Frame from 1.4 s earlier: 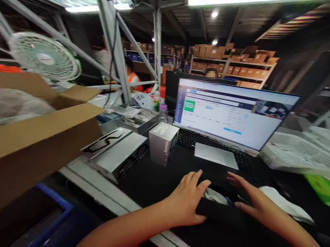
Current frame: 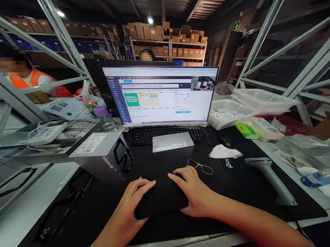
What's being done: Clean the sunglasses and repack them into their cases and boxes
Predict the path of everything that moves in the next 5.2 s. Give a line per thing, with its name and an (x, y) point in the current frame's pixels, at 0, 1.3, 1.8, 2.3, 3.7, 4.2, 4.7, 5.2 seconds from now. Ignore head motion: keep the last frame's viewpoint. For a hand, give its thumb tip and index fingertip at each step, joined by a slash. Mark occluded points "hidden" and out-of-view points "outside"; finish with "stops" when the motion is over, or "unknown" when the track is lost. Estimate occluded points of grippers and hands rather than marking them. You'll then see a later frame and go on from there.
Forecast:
black zippered sunglasses case: (161, 196) (150, 171) (151, 172) (149, 171) (154, 181) (176, 203) (176, 173) (221, 119)
left hand: (145, 205)/(154, 185) (152, 168)/(158, 166) unknown
right hand: (181, 209)/(169, 177) (167, 203)/(172, 198) (171, 200)/(171, 199) (182, 196)/(167, 185) (178, 148)/(171, 149) (166, 155)/(160, 156) (199, 187)/(177, 141) (222, 121)/(229, 100)

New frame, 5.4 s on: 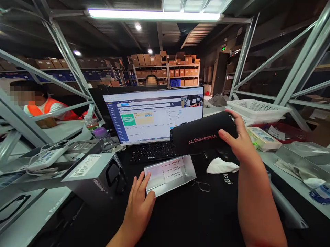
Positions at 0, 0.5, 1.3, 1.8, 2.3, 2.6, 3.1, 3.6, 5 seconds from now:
black zippered sunglasses case: (204, 134) (161, 173) (125, 223) (126, 218) (138, 196) (154, 157) (145, 166) (148, 174) hidden
silver inner box tray: (170, 176) (123, 234) (133, 229) (126, 221) (139, 205) (149, 169) (142, 173) (149, 177) hidden
silver box sleeve with sunglasses print: (95, 179) (95, 179) (95, 179) (95, 179) (91, 182) (89, 184) (98, 181) (106, 180) (137, 182)
left hand: (154, 190)/(155, 196) outside outside (105, 236)/(86, 220) unknown
right hand: (215, 131)/(222, 112) (187, 150)/(189, 134) (147, 191)/(161, 195) (170, 207)/(157, 172) (180, 194)/(164, 156) (187, 171)/(187, 130) (180, 174)/(175, 140) (180, 184)/(168, 151) (145, 187)/(155, 157)

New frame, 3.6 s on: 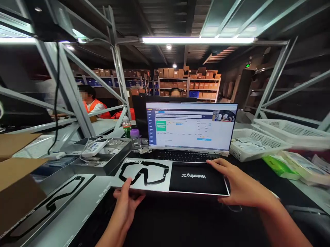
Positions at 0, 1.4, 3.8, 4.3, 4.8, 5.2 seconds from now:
silver box sleeve with sunglasses print: (143, 176) (170, 184) (146, 169) stops
silver box sleeve with sunglasses print: (82, 214) (82, 214) hidden hidden (161, 221) (184, 193)
left hand: (130, 177)/(131, 176) (154, 187)/(140, 184) unknown
right hand: (219, 197)/(205, 160) (179, 191)/(184, 163) (209, 194)/(209, 189) (210, 222)/(195, 182) (205, 239)/(198, 164) (198, 228)/(186, 176)

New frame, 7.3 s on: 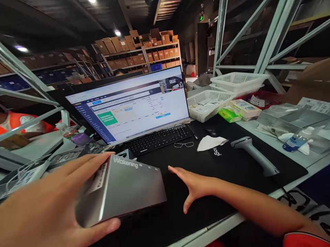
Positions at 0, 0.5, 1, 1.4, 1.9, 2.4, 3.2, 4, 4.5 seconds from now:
silver box sleeve with sunglasses print: hidden (118, 198) (151, 194) (156, 185) (159, 186) (159, 197) (154, 204) (161, 200) (162, 198)
silver inner box tray: hidden hidden (174, 185) (176, 178) (174, 186) (177, 202) (174, 200) (177, 205) (179, 203)
right hand: (187, 222)/(168, 167) (181, 213)/(171, 158) (180, 216)/(171, 164) (174, 206)/(180, 160) (182, 213)/(172, 167) (182, 205)/(168, 192) (186, 215)/(166, 193) (183, 202)/(170, 191) (191, 205)/(172, 196)

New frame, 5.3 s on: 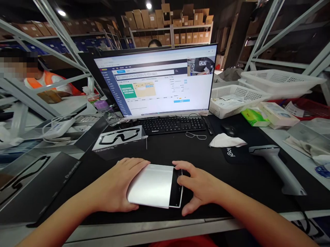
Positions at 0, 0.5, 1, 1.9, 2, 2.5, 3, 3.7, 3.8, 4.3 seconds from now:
silver box sleeve with sunglasses print: (151, 185) (127, 189) (116, 198) (118, 186) (111, 191) (99, 174) (82, 172) (75, 174) stops
silver inner box tray: (176, 188) (167, 184) (168, 185) (185, 164) (188, 163) (193, 162) (184, 170) (171, 189) (172, 186) (176, 188)
black zippered sunglasses case: (176, 187) (166, 183) (168, 183) hidden hidden hidden hidden (174, 131) stops
white printed paper cards: hidden hidden hidden hidden hidden hidden hidden (166, 173) (168, 172) (177, 187)
left hand: (134, 202)/(150, 166) (102, 211)/(118, 170) (83, 225)/(98, 180) (64, 236)/(39, 204) (55, 238)/(11, 212) (80, 185)/(20, 180) (84, 174)/outside (146, 196)/(144, 169) (151, 187)/(154, 168) (167, 182)/(176, 166)
right hand: (182, 223)/(178, 187) (191, 209)/(188, 181) (193, 202)/(193, 174) (195, 154)/(196, 148) (198, 150)/(200, 149) (205, 144)/(199, 152) (199, 157)/(199, 145) (204, 196)/(192, 145) (204, 196)/(191, 147) (206, 200)/(189, 152)

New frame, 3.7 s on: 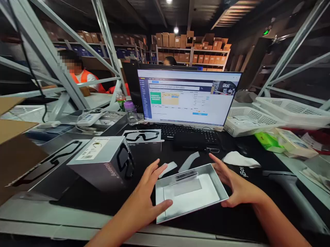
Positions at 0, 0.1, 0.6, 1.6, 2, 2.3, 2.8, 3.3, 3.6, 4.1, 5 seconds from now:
silver inner box tray: (190, 193) (189, 191) (190, 195) (189, 191) (189, 192) (185, 187) (184, 189) (180, 190) (180, 188) (184, 186) (184, 186)
white printed paper cards: (186, 177) (186, 177) (190, 196) hidden hidden hidden hidden hidden (177, 176) (193, 186) (193, 186)
left hand: (166, 194)/(167, 168) (170, 187)/(173, 170) (182, 187)/(191, 174) (194, 196)/(195, 196) (184, 196)/(185, 197) (175, 197)/(177, 200) unknown
right hand: (222, 207)/(210, 156) (222, 207)/(208, 158) (221, 213)/(206, 162) (218, 198)/(207, 176) (218, 198)/(207, 176) (218, 213)/(204, 187) (216, 213)/(203, 187) (211, 211)/(204, 201) (211, 208)/(211, 212) (210, 189)/(207, 168) (206, 182)/(207, 182)

